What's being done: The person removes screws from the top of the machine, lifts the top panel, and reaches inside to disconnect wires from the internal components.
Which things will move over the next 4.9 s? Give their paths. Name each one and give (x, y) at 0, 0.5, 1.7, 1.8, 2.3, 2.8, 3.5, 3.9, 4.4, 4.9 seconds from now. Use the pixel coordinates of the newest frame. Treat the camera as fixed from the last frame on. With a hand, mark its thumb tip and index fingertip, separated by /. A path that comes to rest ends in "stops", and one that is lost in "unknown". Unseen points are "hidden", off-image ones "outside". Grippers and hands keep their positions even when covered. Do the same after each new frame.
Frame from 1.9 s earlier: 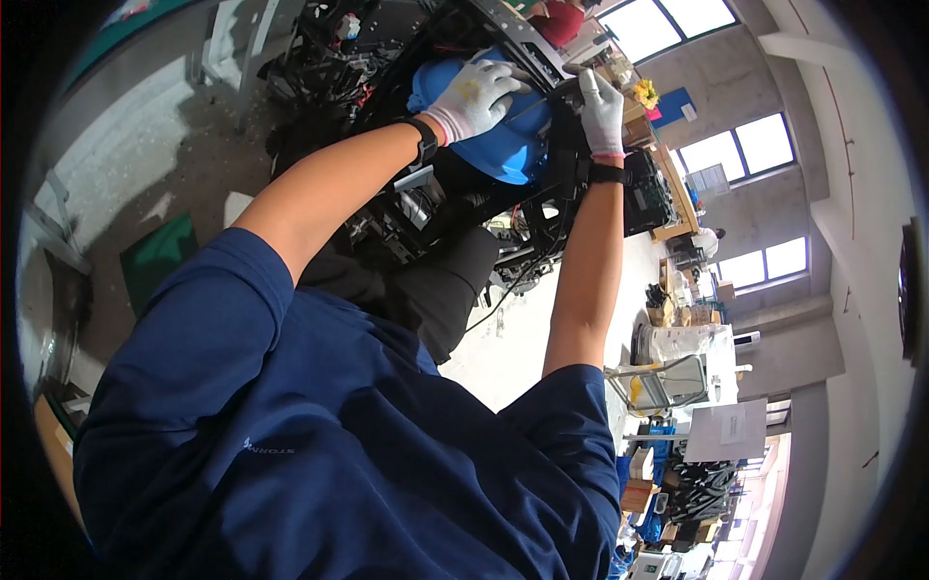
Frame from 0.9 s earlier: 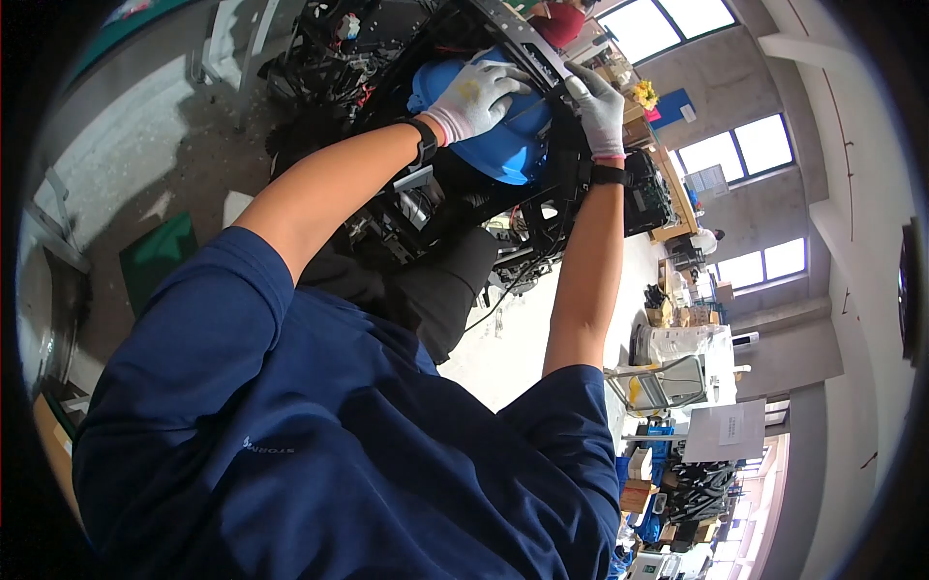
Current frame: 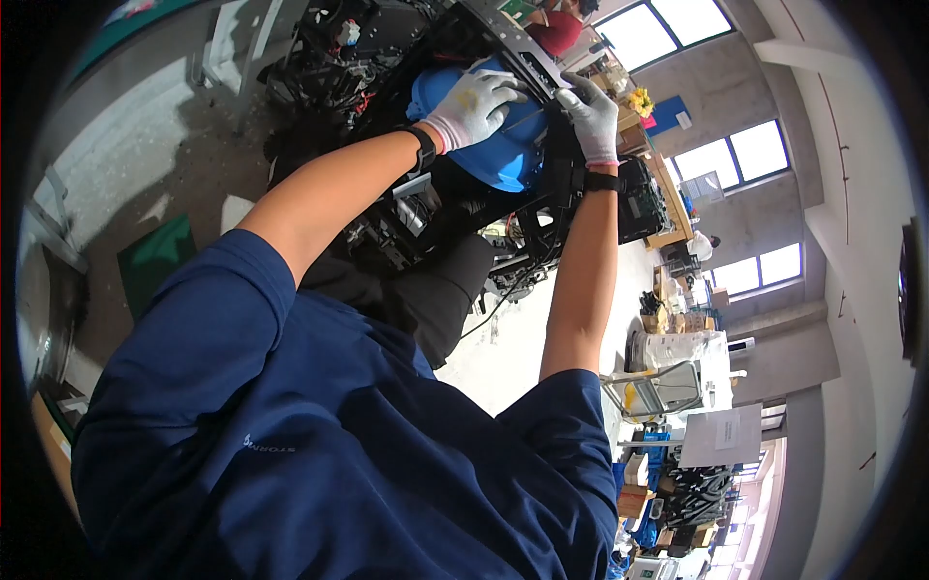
black-handled screwdriver: (543, 107) (544, 107) (544, 107) (544, 107) (550, 103) (550, 85) (610, 112) (632, 133) (620, 111) (601, 116)
left hand: (503, 108)/(522, 100) (504, 107)/(521, 100) (501, 106)/(520, 100) (502, 106)/(521, 100) (505, 108)/(523, 102) (508, 111)/(527, 104) (507, 39)/(521, 35) (532, 51)/(540, 49) (535, 69)/(545, 71) (530, 72)/(538, 75)
right hand: (559, 88)/(561, 80) (573, 85)/(561, 76) (561, 87)/(559, 87) (560, 87)/(560, 89) (568, 84)/(562, 83) (561, 83)/(568, 83) (631, 132)/(629, 124) (643, 149)/(649, 149) (623, 128)/(632, 119) (610, 130)/(606, 121)

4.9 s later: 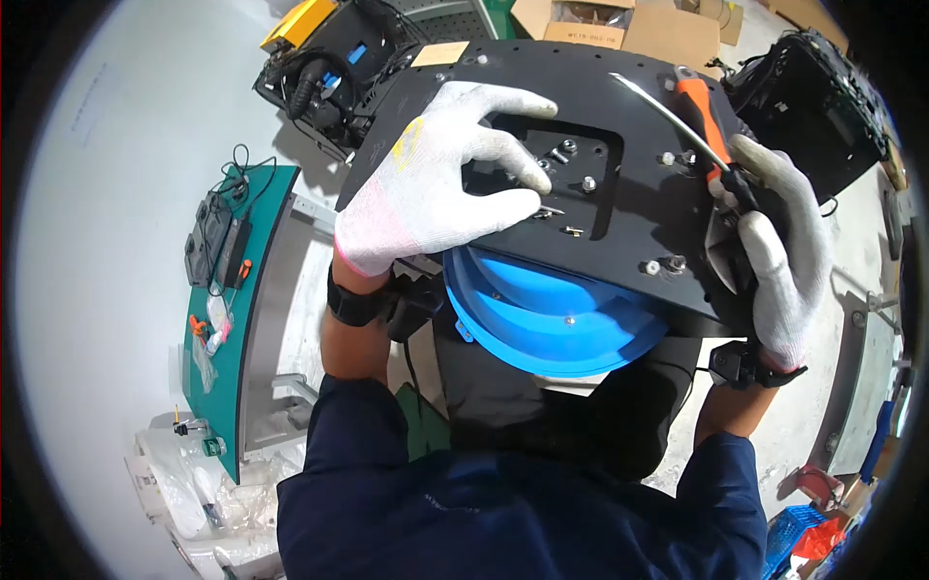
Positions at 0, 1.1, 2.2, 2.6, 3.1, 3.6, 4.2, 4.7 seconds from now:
black-handled screwdriver: (717, 159) (751, 188) (751, 187) (747, 187) (740, 187) (771, 171) hidden hidden
left hand: (513, 199)/(530, 182) (469, 164)/(504, 124) (472, 178)/(505, 98) (524, 154)/(525, 130) (539, 150)/(533, 133) (553, 153)/(543, 134) (543, 150)/(528, 124) (529, 155)/(521, 125)
right hand: (755, 215)/(735, 153) (762, 241)/(765, 175) (770, 239)/(766, 168) (771, 240)/(765, 173) (769, 243)/(760, 173) (785, 217)/(779, 157) (776, 246)/(764, 154) (782, 178)/(758, 132)

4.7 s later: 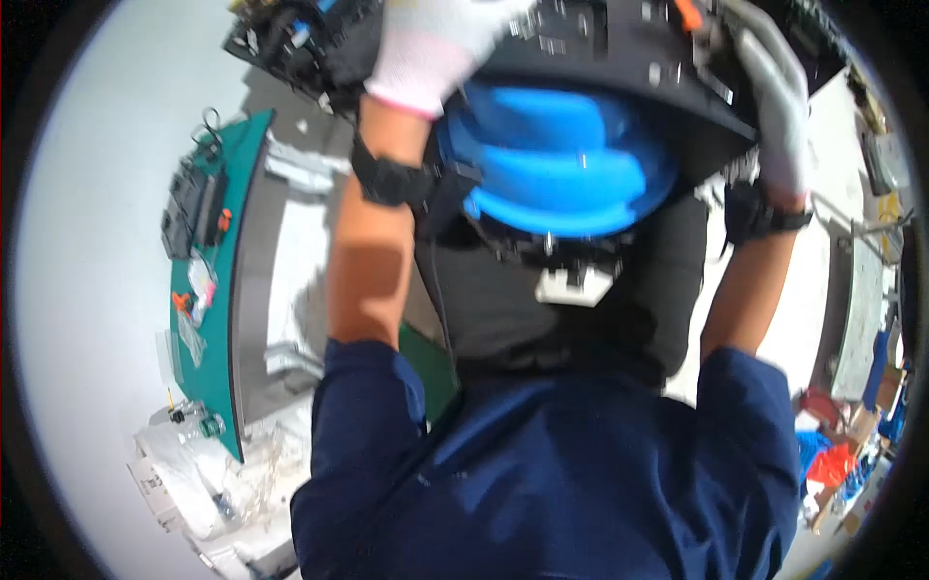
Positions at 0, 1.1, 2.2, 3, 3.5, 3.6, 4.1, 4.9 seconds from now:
black-handled screwdriver: hidden (707, 14) hidden (549, 255) (550, 218) stops
small silver screw: hidden (557, 50) (522, 117) hidden hidden hidden hidden hidden
left hand: outside (528, 38)/(535, 28) (426, 194)/(451, 132) (504, 231)/(512, 235) (531, 241)/(528, 237) (533, 239)/(530, 237) (516, 222)/(526, 225) (524, 228)/(531, 230)
right hand: (746, 38)/(719, 7) (745, 48)/(719, 14) (829, 143)/(816, 112) (563, 259)/(560, 241) (558, 214)/(559, 207) (559, 204)/(559, 198) (558, 202)/(557, 203) (551, 208)/(552, 207)

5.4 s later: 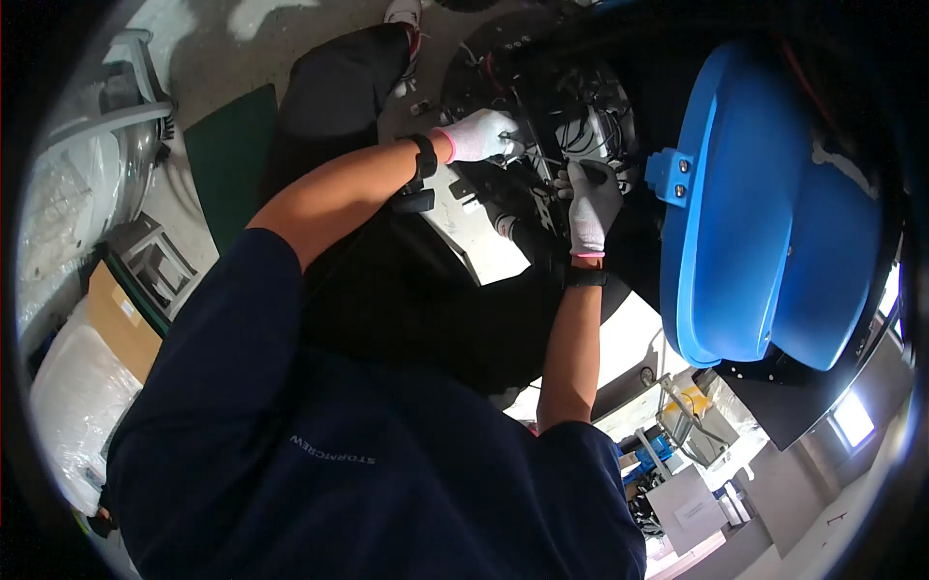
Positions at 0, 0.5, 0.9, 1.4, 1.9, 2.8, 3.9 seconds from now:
black-handled screwdriver: (556, 162) (578, 182) (567, 162) (564, 155) (568, 149) (556, 160) (521, 143)
left hand: (517, 145)/(511, 139) (547, 156)/(543, 156) (538, 143)/(534, 142) (537, 140)/(530, 141) (547, 120)/(535, 120) (511, 138)/(511, 137) (502, 142)/(513, 143)
right hand: (570, 169)/(576, 166) (599, 200)/(600, 195) (589, 176)/(588, 174) (588, 166)/(585, 162) (588, 163)/(585, 160) (569, 164)/(574, 163) (529, 144)/(533, 143)

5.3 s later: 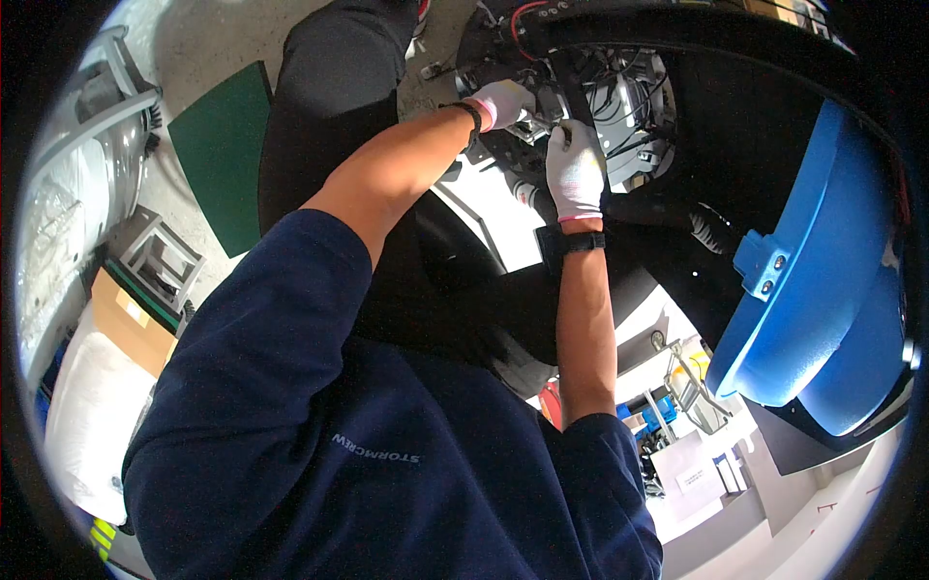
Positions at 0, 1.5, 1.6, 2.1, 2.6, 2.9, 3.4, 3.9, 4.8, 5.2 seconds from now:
left hand: (524, 114)/(530, 109) (527, 103)/(532, 106) (523, 98)/(525, 98) (543, 108)/(539, 107) (536, 99)/(526, 99) (533, 139)/(528, 133) (526, 63)/(518, 44) (556, 134)/(569, 145) (553, 123)/(570, 130) (555, 117)/(569, 120)
right hand: (560, 129)/(564, 125) (554, 127)/(569, 125) (549, 127)/(567, 124) (567, 135)/(573, 109) (563, 123)/(574, 122) (568, 128)/(570, 120) (567, 129)/(573, 124) (560, 128)/(581, 149) (558, 130)/(578, 141) (560, 132)/(578, 129)

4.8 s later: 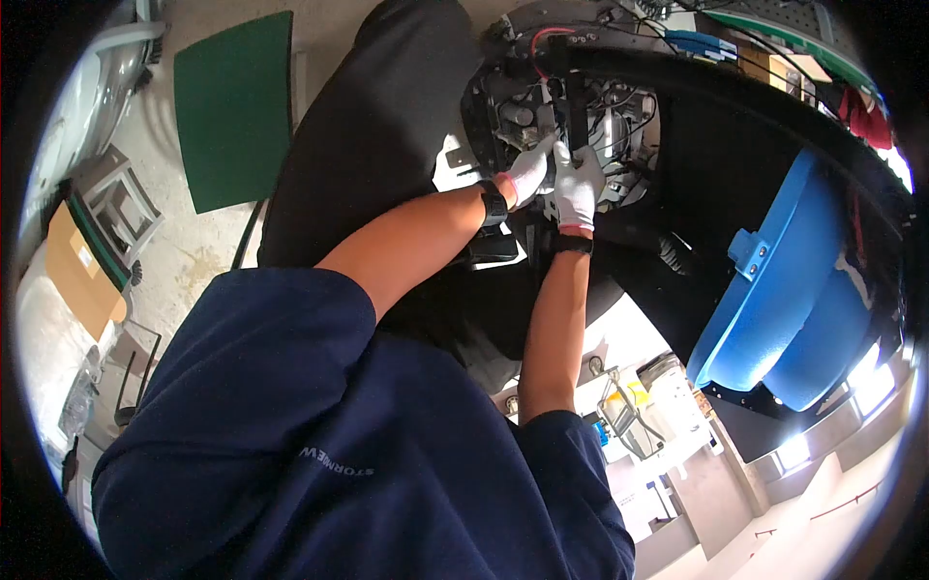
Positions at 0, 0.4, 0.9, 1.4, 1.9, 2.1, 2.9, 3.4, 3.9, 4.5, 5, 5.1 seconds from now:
left hand: (550, 137)/(563, 147) (553, 133)/(563, 138) (554, 136)/(561, 144) (551, 143)/(542, 141) (556, 156)/(554, 136) (561, 150)/(559, 131) (558, 158)/(553, 132) (550, 157)/(550, 136) (552, 154)/(551, 134) (552, 152)/(548, 131) (555, 148)/(560, 167) (554, 144)/(567, 168)

